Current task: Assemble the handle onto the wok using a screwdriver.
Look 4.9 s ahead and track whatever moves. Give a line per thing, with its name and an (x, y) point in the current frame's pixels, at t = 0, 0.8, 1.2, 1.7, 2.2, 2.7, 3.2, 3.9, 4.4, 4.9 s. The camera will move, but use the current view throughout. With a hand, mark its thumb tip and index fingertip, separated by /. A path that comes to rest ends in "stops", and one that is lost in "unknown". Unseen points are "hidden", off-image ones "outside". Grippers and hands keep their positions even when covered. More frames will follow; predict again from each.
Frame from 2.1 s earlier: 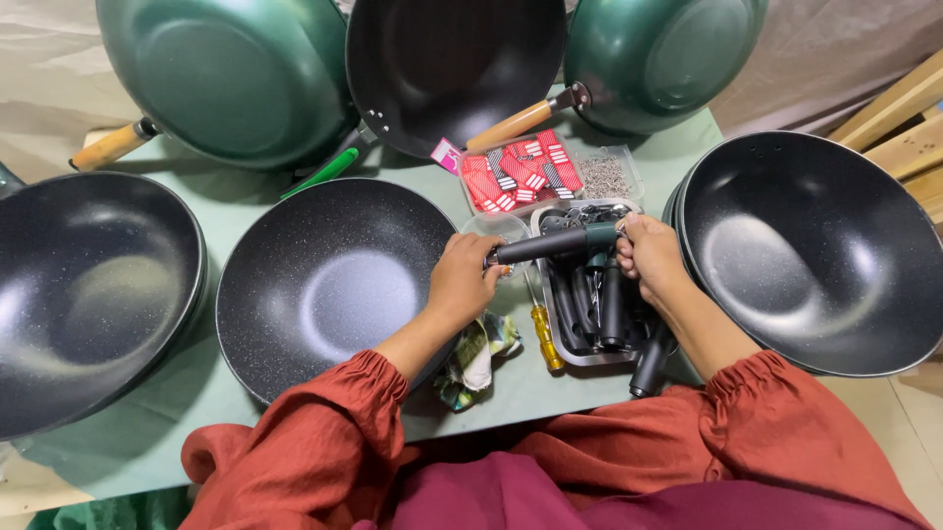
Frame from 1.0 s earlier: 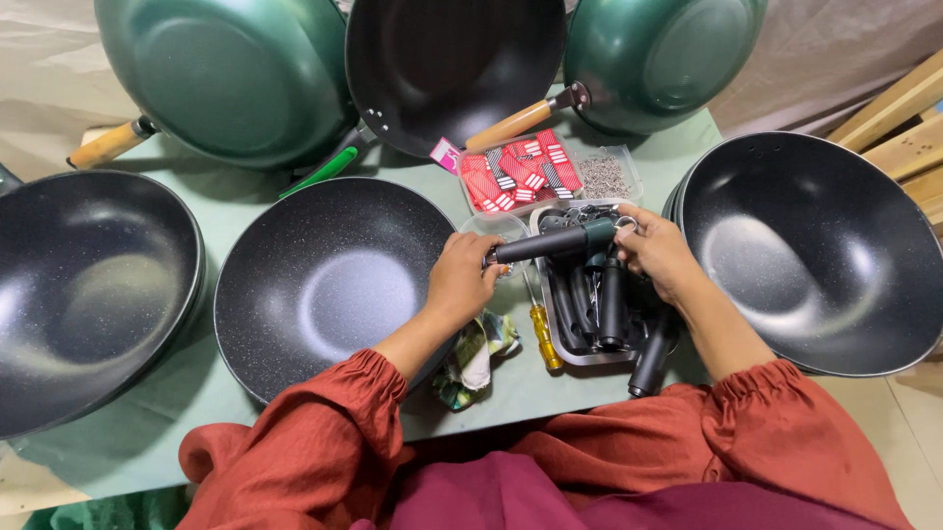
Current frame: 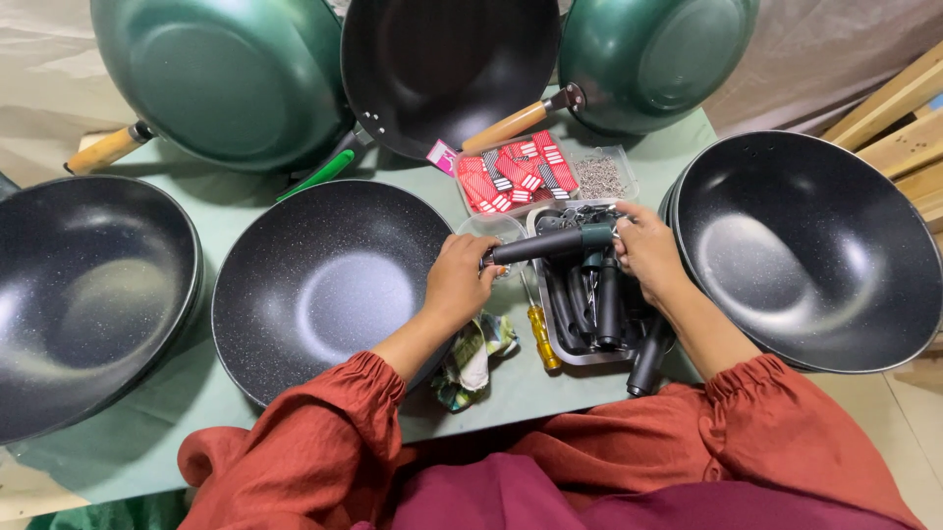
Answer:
right hand: (621, 220)/(614, 209) (622, 226)/(612, 217) (621, 219)/(611, 226) (625, 217)/(614, 214) (619, 218)/(607, 216) (624, 218)/(607, 213) (611, 237)/(610, 213) (616, 221)/(609, 213) (615, 225)/(602, 218) (618, 220)/(602, 226)

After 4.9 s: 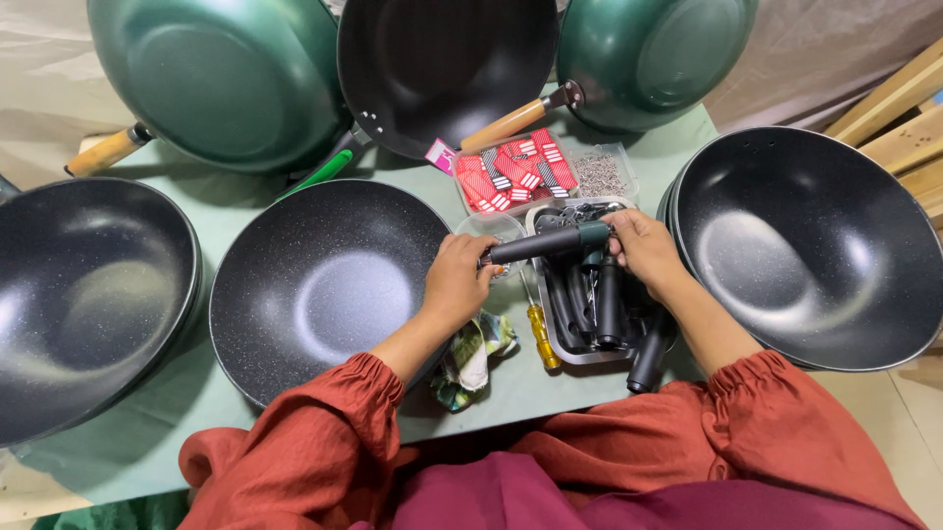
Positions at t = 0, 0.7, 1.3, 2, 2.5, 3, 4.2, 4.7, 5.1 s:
right hand: (619, 218)/(603, 224) (616, 220)/(607, 223) (615, 217)/(612, 200) (611, 209)/(615, 207) (616, 218)/(609, 208) (621, 209)/(615, 210) (611, 213)/(605, 214) (609, 229)/(613, 201) (613, 216)/(606, 212)

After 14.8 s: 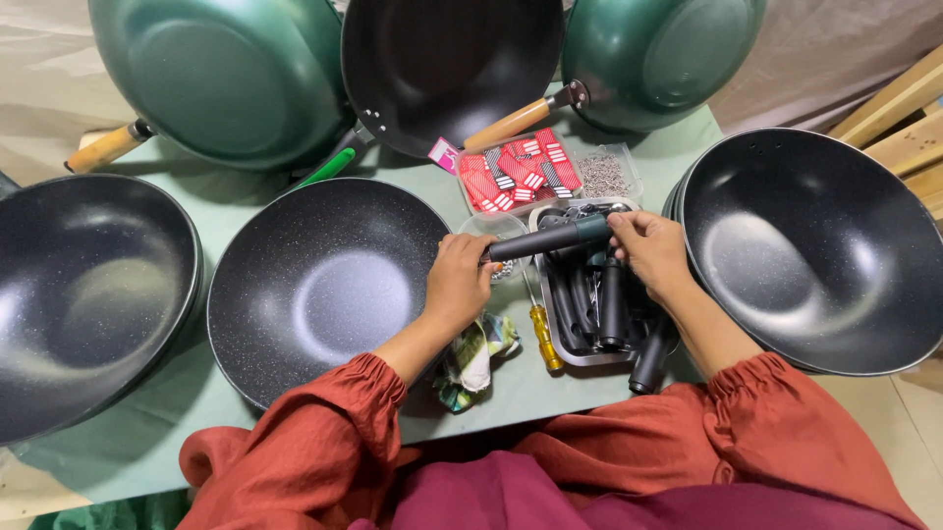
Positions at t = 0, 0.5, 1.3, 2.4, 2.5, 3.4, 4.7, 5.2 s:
black wok handle with green end: (548, 238) (548, 238) (548, 237) (546, 238) (546, 238) (548, 233) (521, 222) (521, 222)
metal ring screw: (611, 222) (616, 219) (614, 217) (608, 220) (608, 220) (615, 217) (579, 211) (579, 211)
left hand: (496, 266)/(492, 241) (496, 266)/(491, 242) (496, 264)/(491, 242) (495, 265)/(491, 241) (496, 264)/(491, 241) (500, 268)/(488, 244) (544, 197)/(552, 189) (550, 175)/(553, 166)
right hand: (615, 217)/(609, 222) (614, 223)/(606, 210) (611, 223)/(609, 206) (613, 208)/(612, 232) (614, 207)/(611, 231) (618, 190)/(614, 197) (569, 170)/(566, 179) (564, 146)/(560, 155)

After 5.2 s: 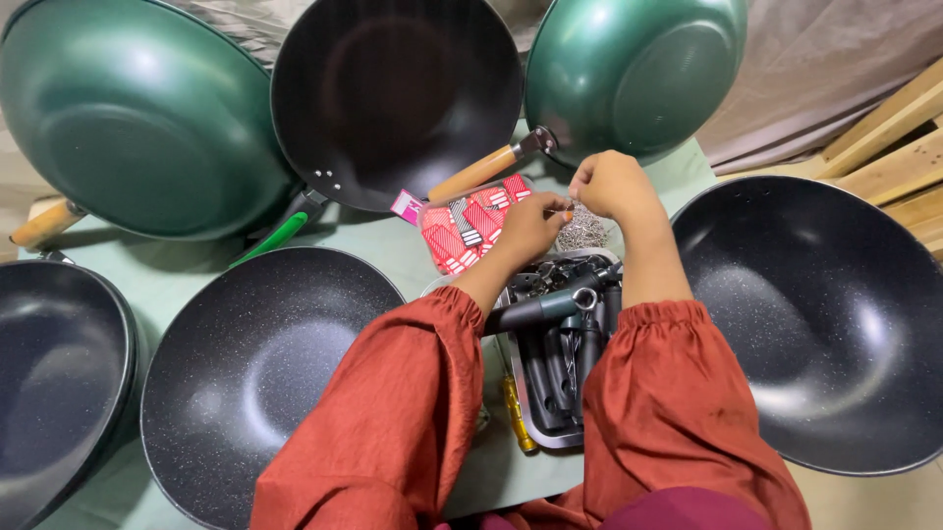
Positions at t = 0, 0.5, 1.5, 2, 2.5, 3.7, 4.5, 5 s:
red striped tag: hidden (517, 234) (487, 249) (458, 305) (443, 324) (444, 340) (436, 347) (422, 345)
small metal ball chain: (572, 206) (549, 189) (514, 196) (493, 254) (458, 288) (456, 305) (445, 307) (439, 308)
left hand: (566, 216)/(569, 206) (522, 211)/(527, 207) (482, 234)/(468, 208) (456, 289)/(462, 271) (448, 306)/(446, 285) (449, 319)/(455, 299) (446, 302)/(451, 292) (436, 297)/(435, 277)
right hand: (581, 190)/(577, 198) (554, 169)/(552, 175) (519, 182)/(515, 179) (495, 242)/(490, 234) (462, 289)/(449, 272) (461, 303)/(448, 280) (442, 309)/(434, 292) (440, 311)/(433, 307)

